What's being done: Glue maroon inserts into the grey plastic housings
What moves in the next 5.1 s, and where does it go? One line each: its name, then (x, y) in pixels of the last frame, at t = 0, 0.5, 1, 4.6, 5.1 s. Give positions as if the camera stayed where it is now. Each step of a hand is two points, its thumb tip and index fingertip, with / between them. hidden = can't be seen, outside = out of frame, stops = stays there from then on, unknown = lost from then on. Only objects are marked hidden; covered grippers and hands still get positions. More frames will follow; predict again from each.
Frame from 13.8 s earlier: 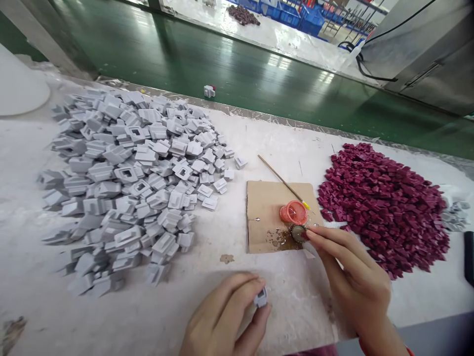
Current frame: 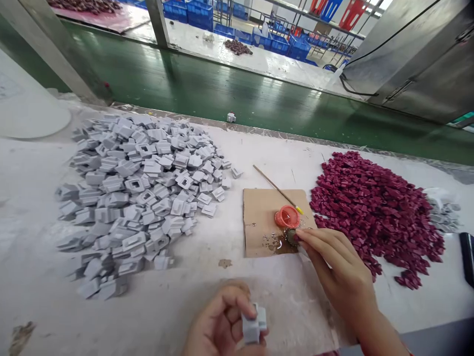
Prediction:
grey plastic housing: hidden hidden (260, 302) (206, 113) (206, 113)
maroon plastic insert: (296, 236) (309, 265) (268, 301) (211, 113) (211, 113)
maroon plastic insert: hidden hidden hidden (315, 239) (296, 236)
right hand: (308, 244)/(298, 236) (317, 273)/(310, 262) (286, 315)/(271, 307) (321, 246)/(322, 233) (311, 246)/(294, 240)

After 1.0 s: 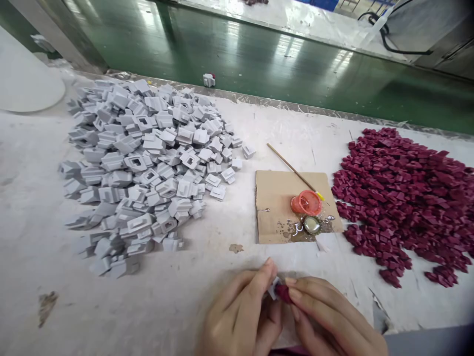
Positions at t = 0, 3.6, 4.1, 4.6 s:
grey plastic housing: (273, 289) (212, 73) stops
maroon plastic insert: (284, 292) (219, 72) stops
maroon plastic insert: hidden (341, 229) (317, 225) (315, 282)
right hand: (303, 307)/(287, 298) (346, 237)/(351, 224) (335, 236)/(315, 229) (325, 291)/(322, 285)

